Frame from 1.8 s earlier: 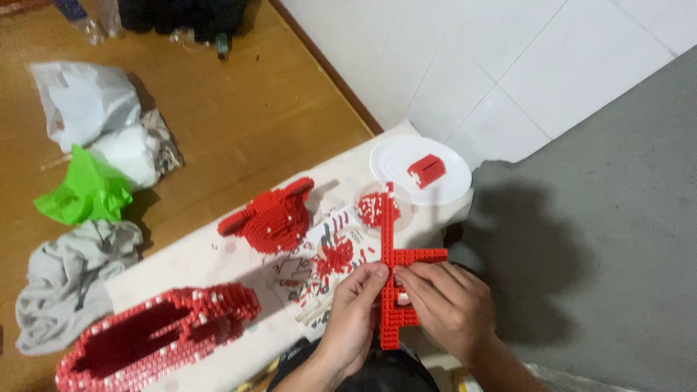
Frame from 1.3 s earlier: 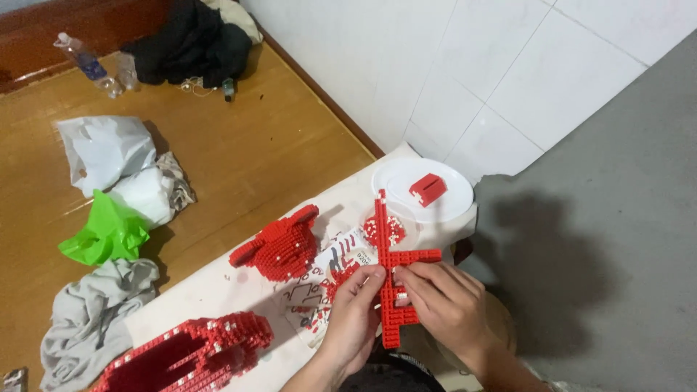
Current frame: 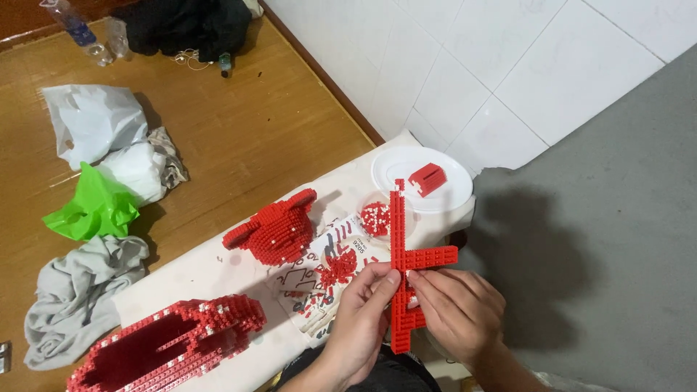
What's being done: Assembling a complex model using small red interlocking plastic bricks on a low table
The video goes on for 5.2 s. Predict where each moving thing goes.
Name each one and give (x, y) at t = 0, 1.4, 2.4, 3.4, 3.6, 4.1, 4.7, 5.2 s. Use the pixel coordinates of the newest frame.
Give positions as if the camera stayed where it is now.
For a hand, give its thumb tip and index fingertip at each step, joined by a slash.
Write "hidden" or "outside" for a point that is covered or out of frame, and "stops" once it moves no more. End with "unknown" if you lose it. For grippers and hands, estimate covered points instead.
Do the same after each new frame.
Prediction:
left hand: (395, 275)/(405, 276) (394, 274)/(402, 279) (398, 282)/(407, 283) (403, 288)/(411, 287) (403, 289)/(412, 289) (404, 292)/(413, 290) (402, 289)/(410, 288) (401, 287)/(410, 286)
right hand: (417, 278)/(412, 274) (414, 284)/(408, 272) (424, 294)/(413, 280) (430, 298)/(419, 286) (431, 301)/(421, 288) (432, 302)/(420, 289) (427, 299)/(417, 286) (428, 298)/(415, 284)

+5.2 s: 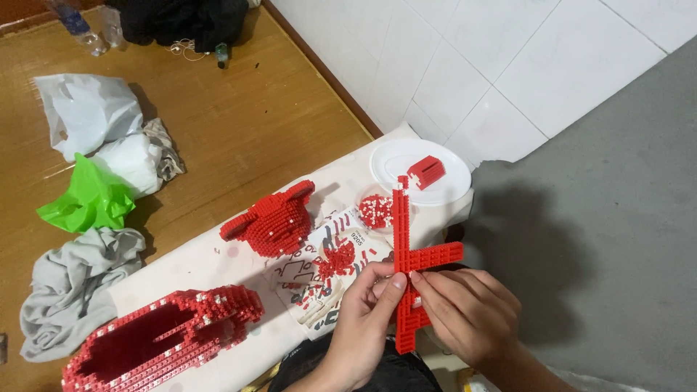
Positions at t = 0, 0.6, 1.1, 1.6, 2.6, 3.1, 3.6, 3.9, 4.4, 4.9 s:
red brick toy gun model: (403, 269) (399, 268) (419, 281) (421, 283) (380, 288) (365, 271) (381, 272) (377, 272) (385, 283) (371, 277)
left hand: (400, 279)/(409, 277) (394, 278)/(406, 274) (402, 297)/(413, 285) (403, 301)/(414, 286) (381, 296)/(386, 288) (368, 274)/(372, 280) (344, 264)/(367, 269) (359, 286)/(364, 286) (371, 296)/(374, 301) (361, 281)/(369, 289)
right hand: (427, 289)/(415, 275) (422, 292)/(411, 278) (418, 299)/(432, 270) (415, 298)/(437, 278) (435, 291)/(433, 272) (410, 298)/(418, 258) (400, 304)/(387, 275) (396, 307)/(376, 297) (406, 307)/(389, 304) (390, 291)/(372, 298)

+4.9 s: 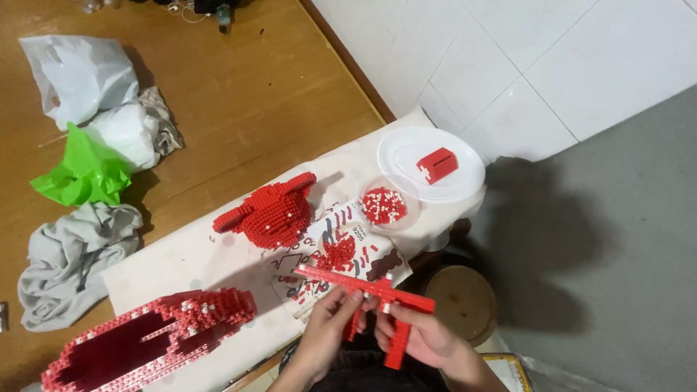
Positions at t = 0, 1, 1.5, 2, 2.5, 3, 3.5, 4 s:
red brick toy gun model: (370, 290) (327, 233) (344, 228) (365, 236) (363, 260) (336, 265) (352, 269) (355, 281)
tiny white brick: hidden hidden hidden (454, 222) (464, 311) (392, 303) (386, 297) (392, 303)
left hand: (359, 294)/(367, 303) (318, 246)/(331, 246) (333, 245)/(344, 251) (351, 249)/(362, 252) (349, 274)/(370, 271) (323, 282)/(354, 270) (338, 287)/(372, 270) (345, 299)/(376, 279)
right hand: (390, 307)/(370, 311) (397, 221)/(400, 223) (385, 214)/(388, 212) (450, 227)/(455, 222) (462, 319)/(467, 312) (395, 304)/(397, 301) (388, 293)/(393, 295) (394, 299)/(397, 304)

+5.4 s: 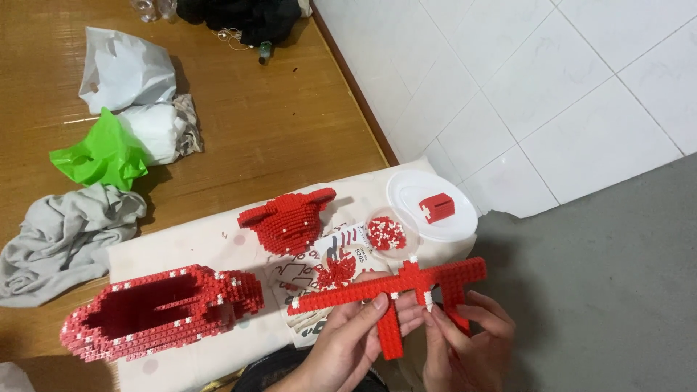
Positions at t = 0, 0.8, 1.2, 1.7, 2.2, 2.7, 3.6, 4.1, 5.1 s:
red brick toy gun model: (396, 284) (394, 282) (382, 267) (383, 285) (385, 287) (384, 300) (414, 287) (398, 292) (408, 307)
left hand: (384, 299)/(409, 288) (389, 297)/(397, 280) (373, 274)/(394, 281) (375, 286)/(377, 299) (377, 290)/(384, 298) (379, 300)/(386, 310) (371, 301)/(371, 295) (400, 324)/(395, 329) (405, 332)/(404, 325)
right hand: (432, 307)/(431, 312) (428, 302)/(430, 301) (423, 295)/(427, 289) (405, 309)/(399, 300) (415, 312)/(400, 304) (419, 310)/(388, 325) (456, 307)/(410, 305) (435, 319)/(392, 303) (411, 334)/(386, 332)

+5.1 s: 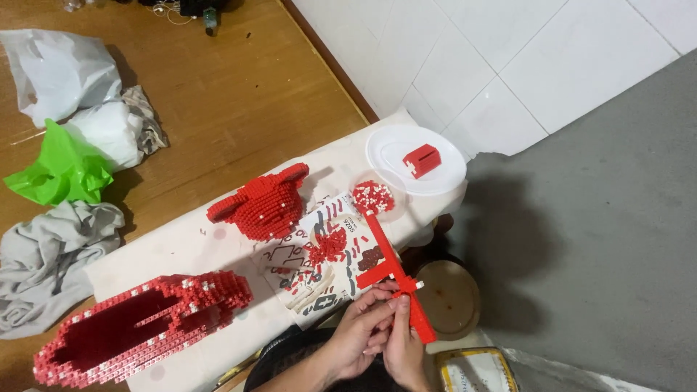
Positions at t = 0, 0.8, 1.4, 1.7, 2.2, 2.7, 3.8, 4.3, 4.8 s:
red brick toy gun model: (399, 274) (453, 209) (415, 198) (346, 229) (329, 228) (338, 208) (327, 231) (329, 244) (338, 261)
tiny red brick: hidden hidden hidden hidden hidden hidden (419, 262) (408, 279) (395, 279)
left hand: (397, 302)/(395, 294) (395, 226)/(397, 224) (417, 197)/(422, 200) (340, 229)/(354, 236) (320, 230)/(338, 237) (333, 210)/(355, 210) (310, 231)/(350, 238) (320, 256)/(355, 250) (333, 288)/(361, 258)
right hand: (406, 300)/(381, 301) (465, 220)/(449, 221) (430, 194)/(421, 220) (402, 178)/(381, 201) (377, 202)/(376, 208) (397, 181)/(395, 176) (426, 274)/(426, 261) (415, 290)/(409, 273) (381, 285)/(380, 279)

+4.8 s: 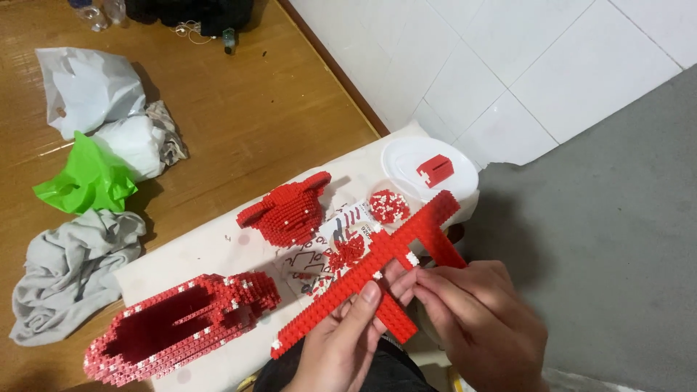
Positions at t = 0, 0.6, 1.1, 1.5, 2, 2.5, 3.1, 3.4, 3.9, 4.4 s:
red brick toy gun model: (376, 265) (385, 274) (395, 278) (398, 281) (399, 282) (400, 280) (401, 278) (400, 277) (398, 276) (395, 284)
tiny red brick: (437, 280) (423, 279) (431, 282) (435, 285) (437, 286) (434, 282) (432, 280) (428, 277) (425, 277) (436, 290)
left hand: (373, 290)/(397, 262) (385, 307)/(395, 269) (397, 314)/(404, 267) (404, 316)/(411, 273) (407, 318)/(418, 284) (408, 317)/(415, 281) (411, 315)/(419, 283) (408, 314)/(417, 283) (406, 310)/(411, 280) (397, 312)/(412, 279)
right hand: (424, 285)/(423, 279) (429, 287)/(431, 289) (439, 283)/(437, 293) (445, 287)/(441, 293) (443, 290)/(443, 297) (439, 287)/(442, 298) (440, 284)/(439, 296) (434, 281)/(435, 291) (430, 282)/(434, 288) (452, 302)/(442, 296)

